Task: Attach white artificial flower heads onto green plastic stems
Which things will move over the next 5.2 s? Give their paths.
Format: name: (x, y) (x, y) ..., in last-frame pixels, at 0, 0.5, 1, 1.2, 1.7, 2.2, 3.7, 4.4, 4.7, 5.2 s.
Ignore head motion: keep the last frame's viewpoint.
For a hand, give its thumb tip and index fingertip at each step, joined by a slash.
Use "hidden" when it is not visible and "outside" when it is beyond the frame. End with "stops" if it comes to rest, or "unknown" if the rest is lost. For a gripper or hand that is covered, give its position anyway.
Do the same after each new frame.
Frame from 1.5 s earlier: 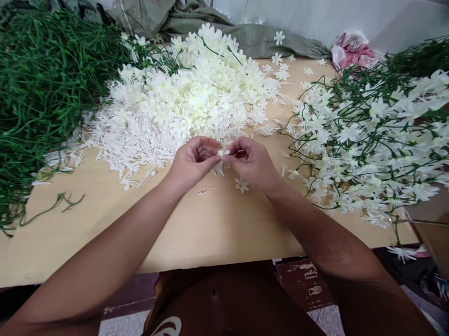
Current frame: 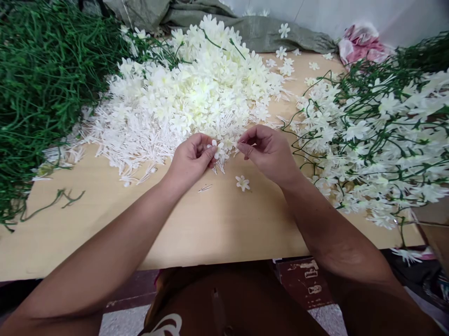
white artificial flower head: (218, 147) (220, 150) (220, 151) (223, 151) (217, 154) (218, 150) (227, 155) (236, 153) stops
left hand: (220, 149)/(212, 148) (221, 150)/(216, 151) (218, 151)/(220, 149) (219, 152)/(221, 149) (221, 154)/(216, 149) (220, 151)/(213, 148) (225, 155)/(217, 158) (93, 111)/(96, 102) (51, 97)/(60, 97) unknown
right hand: (235, 146)/(240, 145) (226, 152)/(229, 152) (224, 151)/(226, 154) (226, 150)/(227, 153) (221, 156)/(220, 160) (223, 154)/(223, 157) (216, 161)/(234, 167) (234, 155)/(248, 166) stops

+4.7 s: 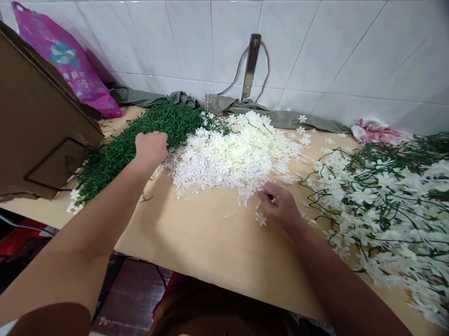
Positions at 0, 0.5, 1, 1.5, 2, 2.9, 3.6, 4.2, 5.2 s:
forked green plastic stem: hidden hidden (240, 193) (236, 199) (238, 202) (245, 199) (248, 201) (244, 200) (246, 203)
right hand: (258, 191)/(267, 203) (259, 191)/(267, 201) (259, 187)/(262, 198) (250, 195)/(248, 200) (253, 192)/(251, 199) (251, 195)/(254, 202) (257, 187)/(258, 198) (253, 189)/(261, 201) (249, 193)/(256, 204)

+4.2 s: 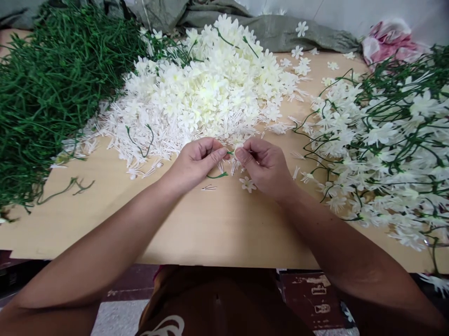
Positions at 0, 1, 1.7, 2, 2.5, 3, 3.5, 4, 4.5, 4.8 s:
white artificial flower head: (239, 149) (231, 153) (233, 150) (232, 156) (233, 157) (233, 156) (233, 155) (237, 157) (233, 157) (232, 158)
forked green plastic stem: (221, 167) (225, 171) (228, 171) (227, 173) stops
left hand: (237, 148)/(226, 159) (230, 152)/(224, 164) (230, 150)/(221, 166) (230, 154)/(223, 168) (234, 150)/(221, 167) (235, 149)/(219, 167) (233, 150)/(220, 165) (235, 153)/(222, 168) (233, 153)/(225, 169) (231, 155)/(225, 171)
right hand: (233, 150)/(246, 165) (228, 156)/(238, 170) (230, 154)/(240, 168) (226, 160)/(236, 170) (229, 158)/(238, 169) (227, 158)/(234, 163) (225, 158)/(237, 164) (224, 167)/(237, 161) (223, 164)/(239, 164) (217, 167)/(239, 166)

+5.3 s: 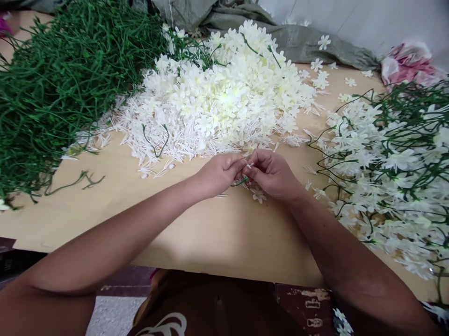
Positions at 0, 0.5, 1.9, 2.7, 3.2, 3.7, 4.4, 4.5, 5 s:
white artificial flower head: (249, 165) (265, 151) hidden (226, 152) (239, 166) (238, 167) (234, 181) (235, 181) (232, 170)
forked green plastic stem: (240, 180) (251, 147) (236, 153) (224, 149) (235, 153) (235, 153) (236, 150) (236, 150) (234, 147)
white artificial flower head: hidden hidden (251, 159) (253, 151) (258, 155) (259, 154) (257, 157) (255, 156) (252, 163)
left hand: (247, 161)/(236, 176) (247, 152)/(247, 153) (227, 147)/(239, 140) (254, 147)/(240, 141) (267, 151)/(251, 152) (266, 154)/(252, 152) (257, 155)/(253, 150) (257, 155)/(253, 150) (263, 155)/(254, 150)
right hand: (238, 171)/(251, 171) (264, 150)/(266, 157) (256, 158)/(256, 160) (259, 152)/(263, 152) (264, 155)/(262, 157) (263, 155)/(262, 158) (262, 151)/(263, 156) (259, 152)/(263, 158) (259, 155)/(261, 162)

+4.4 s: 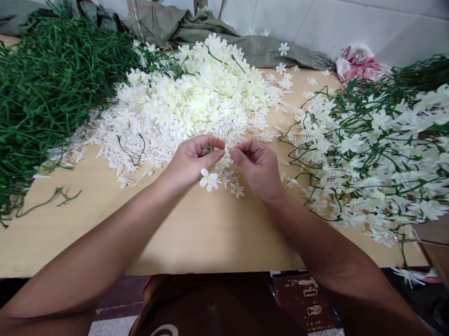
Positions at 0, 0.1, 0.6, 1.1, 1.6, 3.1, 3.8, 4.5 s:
white artificial flower head: (209, 180) (210, 180) (205, 169) (203, 167) (210, 173) (212, 179) (217, 179) (223, 183)
forked green plastic stem: (208, 151) (208, 151) (204, 148) (206, 146) (209, 145) (221, 155) (224, 154) (223, 162)
left hand: (227, 154)/(224, 149) (227, 153)/(224, 149) (231, 153)/(224, 149) (232, 156)/(220, 152) (239, 156)/(224, 153) (226, 151)/(217, 165) (228, 150)/(216, 167) (225, 153)/(216, 169)
right hand: (228, 149)/(233, 154) (227, 150)/(233, 156) (229, 153)/(232, 160) (231, 150)/(236, 159) (229, 151)/(234, 159) (229, 151)/(243, 167) (229, 153)/(241, 169) (224, 159)/(229, 173)

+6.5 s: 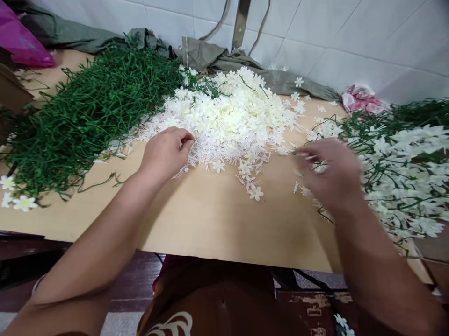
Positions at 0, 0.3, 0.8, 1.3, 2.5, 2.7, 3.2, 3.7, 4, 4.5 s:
left hand: (189, 143)/(193, 144) (193, 146)/(196, 145) (198, 146)/(202, 146) (207, 139)/(209, 138) (234, 153)/(225, 151) (235, 153)/(225, 151) (234, 153)/(226, 152) (234, 154)/(227, 151) (234, 152)/(225, 151) (234, 153)/(223, 152)
right hand: (276, 163)/(275, 164) (217, 160)/(212, 156) (238, 147)/(239, 151) (246, 153)/(246, 143) (236, 151)/(233, 156) stops

